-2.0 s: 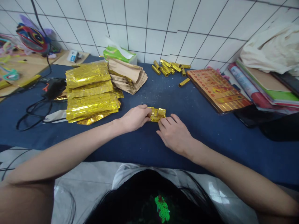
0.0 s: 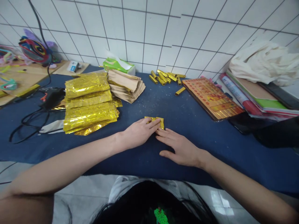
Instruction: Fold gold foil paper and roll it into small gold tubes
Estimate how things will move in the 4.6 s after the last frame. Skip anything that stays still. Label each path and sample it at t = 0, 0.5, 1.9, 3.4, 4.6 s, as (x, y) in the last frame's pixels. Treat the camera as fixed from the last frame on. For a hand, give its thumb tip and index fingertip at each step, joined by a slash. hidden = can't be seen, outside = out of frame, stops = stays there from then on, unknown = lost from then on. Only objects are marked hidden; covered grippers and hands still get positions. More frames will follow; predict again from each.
small folded gold foil piece: (156, 122) (154, 122) (154, 123) (154, 120) (163, 115)
left hand: (150, 131)/(161, 126) (152, 133)/(163, 128) (149, 128)/(150, 126) (145, 117)/(149, 119) (161, 109)/(159, 113)
right hand: (160, 153)/(154, 136) (161, 142)/(158, 124) (157, 148)/(156, 127) (162, 118)/(159, 119) (172, 115)/(168, 118)

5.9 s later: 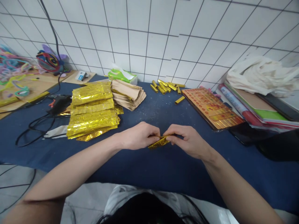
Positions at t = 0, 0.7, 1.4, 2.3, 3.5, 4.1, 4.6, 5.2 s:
small folded gold foil piece: (159, 142) (159, 148) (162, 150) (162, 138) (166, 132) (170, 127) (166, 127) (164, 130)
left hand: (158, 138)/(156, 144) (168, 141)/(160, 146) (166, 142)/(162, 147) (164, 135)/(160, 140) (164, 133)/(159, 137) (163, 126)/(156, 124) (165, 130)/(158, 130) (164, 127)/(159, 132)
right hand: (167, 137)/(164, 139) (166, 142)/(161, 137) (166, 137)/(163, 135) (167, 131)/(175, 140) (174, 123)/(177, 133) (171, 125)/(172, 133) (170, 126)/(168, 132) (167, 131)/(165, 135)

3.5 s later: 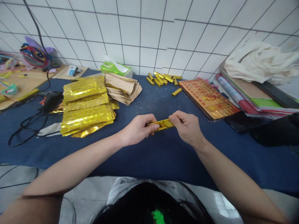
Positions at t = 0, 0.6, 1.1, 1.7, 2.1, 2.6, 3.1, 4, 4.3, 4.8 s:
small folded gold foil piece: (162, 124) (165, 119) (162, 119) (159, 122) (158, 123) (159, 120) (158, 123) (155, 122) (153, 119) (152, 119)
left hand: (160, 125)/(155, 129) (158, 119)/(152, 117) (160, 122)/(154, 123) (159, 119)/(155, 124) (158, 121)/(158, 118) (158, 121)/(154, 121) (157, 119)/(154, 124) (150, 114)/(149, 119) (146, 109)/(146, 113) (145, 108)/(144, 112)
right hand: (170, 115)/(173, 124) (167, 118)/(168, 125) (166, 118)/(164, 124) (162, 123)/(161, 128) (162, 124)/(162, 130) (162, 123)/(160, 125) (161, 123)/(159, 127) (157, 122)/(158, 126) (157, 123)/(159, 131) (158, 122)/(163, 133)

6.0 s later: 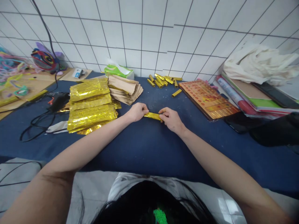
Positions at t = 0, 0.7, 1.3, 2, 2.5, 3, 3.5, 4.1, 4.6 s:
left hand: (147, 111)/(146, 114) (150, 109)/(149, 109) (149, 109)/(149, 109) (153, 131)/(152, 114) (152, 133)/(156, 117) (153, 127)/(155, 113) (155, 126)/(155, 111) (156, 146)/(152, 124) (154, 151)/(153, 126)
right hand: (160, 116)/(157, 113) (158, 119)/(156, 114) (158, 124)/(151, 117) (151, 131)/(151, 117) (154, 139)/(155, 123) (142, 151)/(149, 127) (150, 145)/(153, 124) (159, 128)/(155, 116) (150, 139)/(147, 120)

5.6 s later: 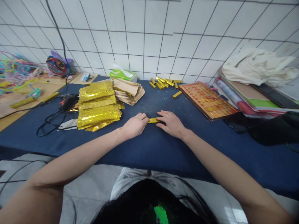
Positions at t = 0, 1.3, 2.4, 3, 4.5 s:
small folded gold foil piece: (152, 120) (159, 125) (158, 116) (159, 114) (158, 118)
left hand: (146, 124)/(148, 123) (160, 120)/(158, 124) (155, 107)/(148, 114) (154, 107)/(148, 116) (153, 110)/(149, 116)
right hand: (157, 125)/(156, 120) (161, 123)/(165, 130) (164, 117)/(166, 124) (164, 115)/(166, 123) (162, 117)/(166, 127)

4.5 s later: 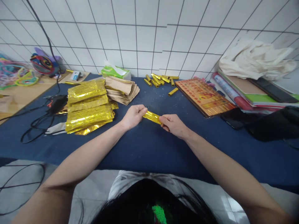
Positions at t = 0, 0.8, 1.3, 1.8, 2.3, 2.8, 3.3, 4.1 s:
small folded gold foil piece: (153, 118) (155, 116) (154, 124) (155, 119) (156, 116) (155, 112) (153, 113) (152, 115)
left hand: (148, 109)/(143, 116) (152, 111)/(146, 116) (157, 126)/(151, 130) (152, 116)/(145, 124) (152, 112)/(149, 122) (148, 111)/(143, 119) (145, 103)/(142, 115) (144, 119)/(144, 119)
right hand: (158, 117)/(162, 126) (158, 117)/(161, 124) (156, 121)/(161, 130) (162, 115)/(166, 125) (163, 111)/(167, 121) (166, 107)/(168, 119) (160, 115)/(159, 120) (158, 119)/(158, 114)

